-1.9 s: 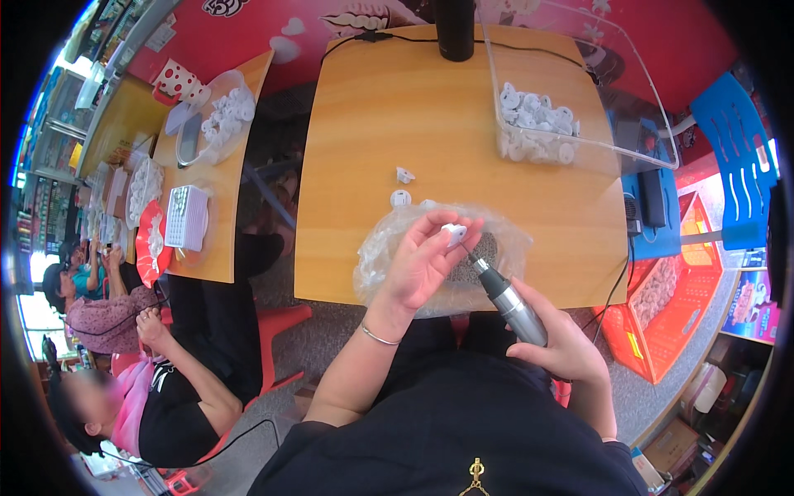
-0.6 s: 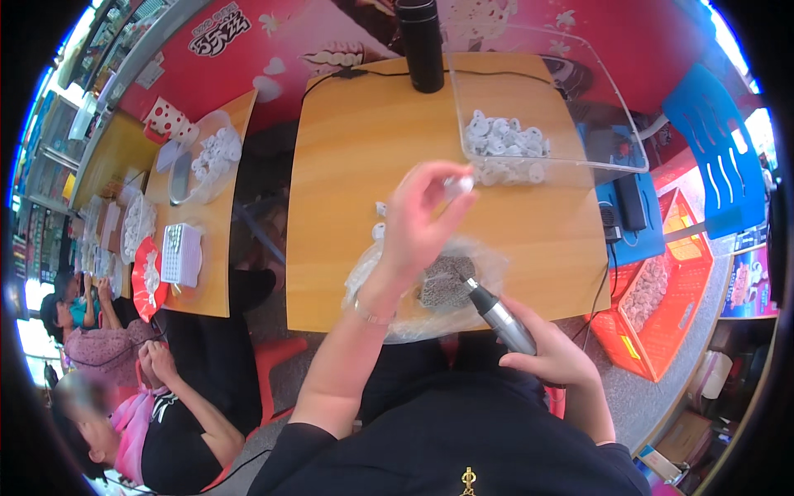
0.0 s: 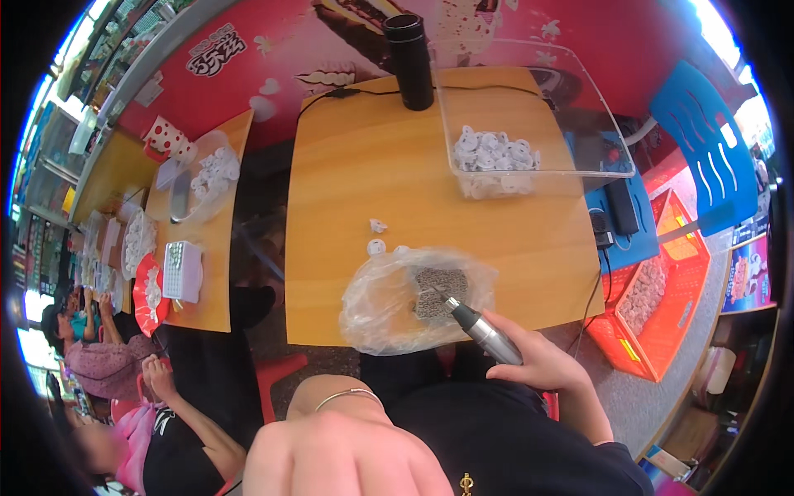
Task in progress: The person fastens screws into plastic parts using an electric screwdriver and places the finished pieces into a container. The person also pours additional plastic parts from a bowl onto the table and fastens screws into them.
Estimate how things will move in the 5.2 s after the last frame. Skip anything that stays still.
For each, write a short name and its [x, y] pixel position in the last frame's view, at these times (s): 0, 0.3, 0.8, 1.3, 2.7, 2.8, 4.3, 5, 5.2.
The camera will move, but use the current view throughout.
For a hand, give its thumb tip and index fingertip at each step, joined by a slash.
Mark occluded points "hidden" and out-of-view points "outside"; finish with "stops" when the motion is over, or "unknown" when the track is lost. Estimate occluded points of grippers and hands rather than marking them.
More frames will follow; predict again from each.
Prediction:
silver and black electric screwdriver: [485, 335] [484, 337] [487, 330] [503, 321] [475, 329] [475, 328] [489, 326] [486, 343] [483, 339]
white round plastic part: [377, 226] [377, 226] [377, 226] [377, 226] [377, 226] [377, 226] [373, 220] [405, 282] [410, 284]
left hand: outside outside [235, 493]/[298, 470] [442, 297]/[443, 291] [415, 274]/[418, 263] [415, 274]/[418, 263] [387, 225]/[373, 204] [392, 278]/[409, 257] [401, 281]/[414, 261]
right hand: [493, 372]/[491, 308] [490, 376]/[489, 311] [494, 367]/[492, 306] [506, 358]/[508, 298] [482, 373]/[480, 304] [482, 372]/[480, 304] [492, 372]/[491, 303] [490, 389]/[488, 317] [487, 383]/[488, 314]

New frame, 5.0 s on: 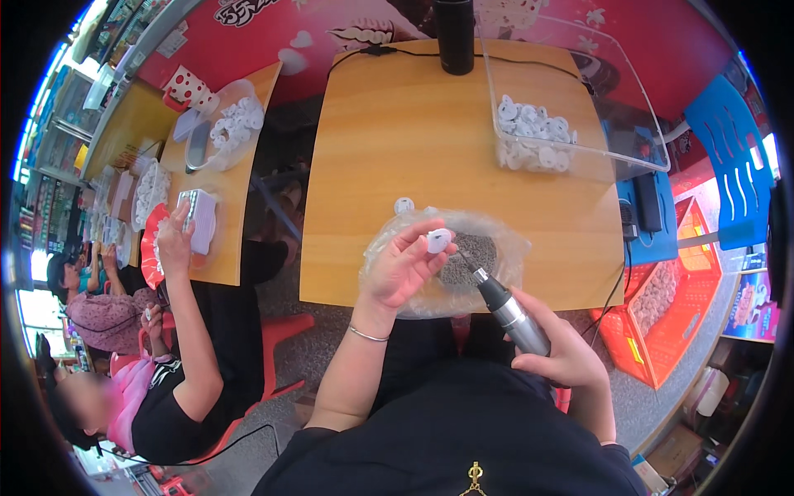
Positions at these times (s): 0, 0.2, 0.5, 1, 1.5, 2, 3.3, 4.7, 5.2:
silver and black electric screwdriver: [512, 316] [509, 312] [511, 309] [514, 305] [518, 302] [522, 295] [521, 281] [528, 266] [528, 266]
white round plastic part: [438, 241] [444, 243] [450, 243] [430, 235] [431, 230] [449, 236] [476, 285] [493, 305] [494, 304]
left hand: [420, 237]/[439, 218] [429, 242]/[444, 222] [435, 239]/[449, 224] [436, 232]/[442, 225] [438, 227]/[445, 221] [451, 234]/[459, 222] [469, 283]/[487, 267] [486, 314]/[497, 287] [488, 313]/[499, 286]
right hand: [512, 366]/[515, 289] [509, 359]/[516, 286] [509, 356]/[516, 282] [512, 353]/[520, 281] [515, 352]/[522, 279] [519, 346]/[527, 273] [516, 331]/[527, 260] [511, 306]/[521, 263] [510, 304]/[521, 263]

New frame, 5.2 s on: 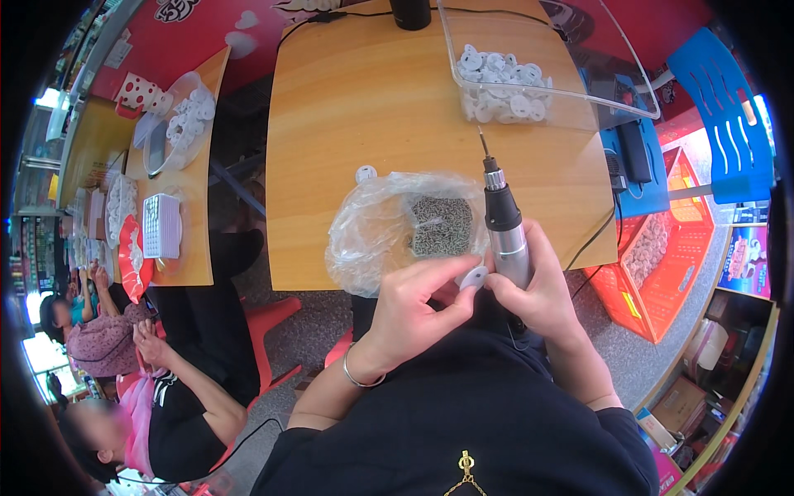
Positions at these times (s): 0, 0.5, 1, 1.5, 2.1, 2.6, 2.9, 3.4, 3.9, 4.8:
silver and black electric screwdriver: [507, 231] [507, 228] [522, 243] [503, 299] [497, 295] [497, 295] [497, 293] [498, 293] [496, 292] [536, 261]
white round plastic part: [473, 278] [473, 274] [447, 249] [418, 217] [424, 217] [427, 215] [426, 214] [426, 215] [426, 218] [506, 100]
left hand: [466, 288]/[476, 256] [470, 280]/[479, 254] [438, 243]/[452, 228] [397, 210]/[406, 200] [407, 213]/[412, 202] [411, 217]/[415, 207] [415, 221]/[418, 210] [414, 221]/[417, 213] [414, 224]/[416, 217] [418, 78]/[410, 61]
right hand: [491, 275]/[500, 227] [492, 269]/[500, 225] [522, 301]/[515, 218] [518, 354]/[490, 270] [512, 351]/[486, 264] [512, 348]/[486, 264] [510, 343]/[486, 264] [508, 345]/[487, 262] [505, 344]/[486, 261] [540, 314]/[532, 235]

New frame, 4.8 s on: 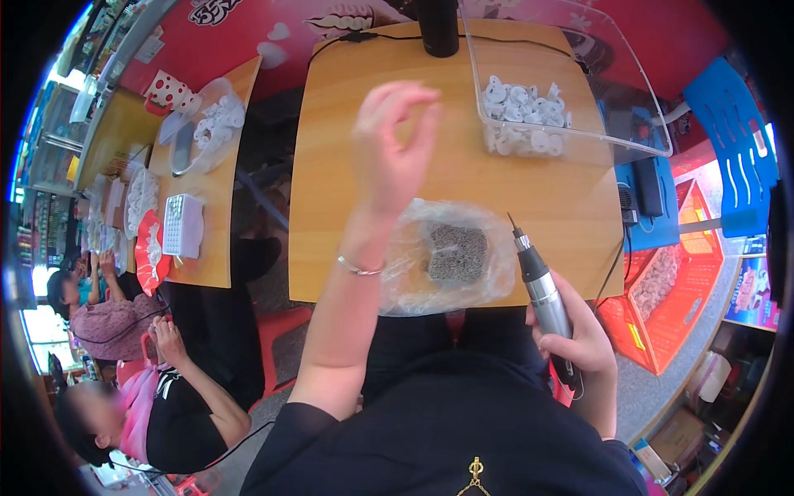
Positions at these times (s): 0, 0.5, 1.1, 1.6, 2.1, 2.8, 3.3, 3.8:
silver and black electric screwdriver: [542, 291] [523, 303] [527, 299] [525, 300] [512, 316] [509, 311] [501, 314] [502, 314]
white round plastic part: [524, 139] [563, 82] stops
white round plastic part: [379, 189] [376, 184] [402, 221] [426, 256] hidden hidden hidden hidden
left hand: [444, 114]/[438, 97] [387, 189]/[379, 176] [462, 259]/[461, 250] [454, 253]/[453, 250] [445, 241]/[444, 235] [435, 235]/[441, 227] [432, 233]/[443, 233] [437, 237]/[451, 245]
right hand: [542, 341]/[541, 266] [525, 345]/[521, 277] [529, 339]/[525, 273] [524, 343]/[522, 276] [513, 362]/[508, 285] [509, 359]/[503, 279] [502, 363]/[496, 282] [503, 362]/[497, 282]

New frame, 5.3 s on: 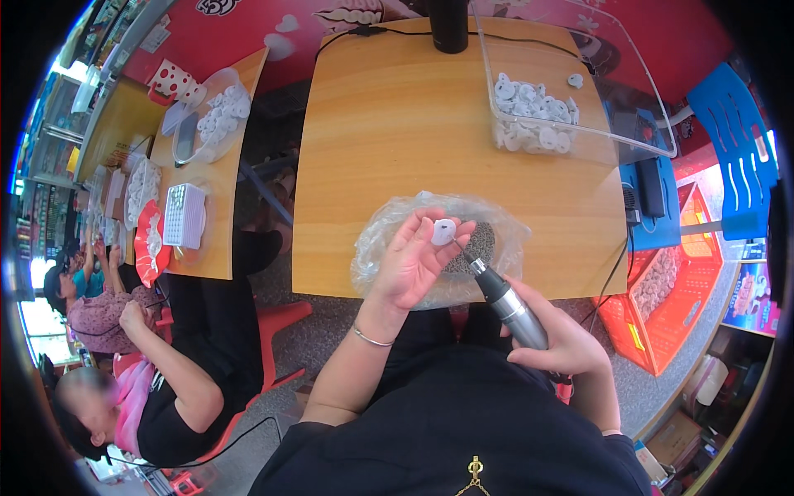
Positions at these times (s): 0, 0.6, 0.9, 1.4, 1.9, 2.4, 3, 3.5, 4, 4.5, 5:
silver and black electric screwdriver: [511, 309] [512, 305] [512, 303] [512, 304] [511, 305] [522, 302] [541, 294] [529, 296] [528, 296] [529, 297] [521, 300]
white round plastic part: [424, 196] [424, 196] [424, 196] [424, 196] [424, 196] [424, 196] [424, 198] [424, 199] [359, 171] [391, 209] [424, 247]
left hand: [426, 217]/[442, 209] [431, 226]/[442, 220] [437, 230]/[445, 223] [444, 235]/[449, 228] unknown
right hand: [513, 357]/[509, 274] [512, 351]/[509, 273] [512, 351]/[509, 272] [513, 350]/[509, 275] [511, 349]/[509, 275] [520, 353]/[519, 274] [534, 338]/[538, 267] [527, 338]/[527, 270] [524, 336]/[526, 266] [525, 336]/[527, 265] [519, 341]/[521, 272]

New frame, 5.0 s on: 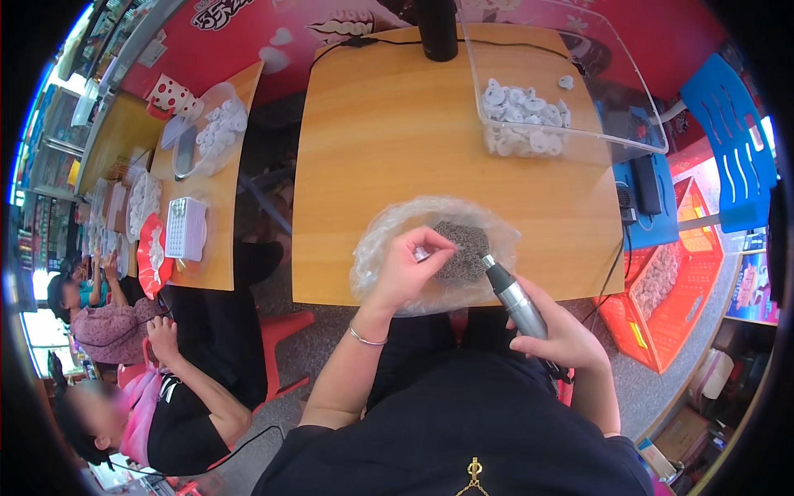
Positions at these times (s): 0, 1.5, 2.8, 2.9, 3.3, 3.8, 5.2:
white round plastic part: [421, 254] hidden [437, 242] [440, 242] [444, 244] [447, 246] [456, 239]
left hand: [454, 248]/[455, 244] [441, 238]/[453, 231] [421, 226]/[438, 221] [422, 225]/[441, 221] [431, 233]/[449, 225] [438, 239]/[450, 229] [449, 229]/[459, 220]
right hand: [516, 344]/[516, 276] [505, 358]/[504, 277] [508, 361]/[508, 278] [507, 360]/[508, 278] [505, 357]/[506, 276] [505, 355]/[505, 275] [519, 353]/[515, 276]

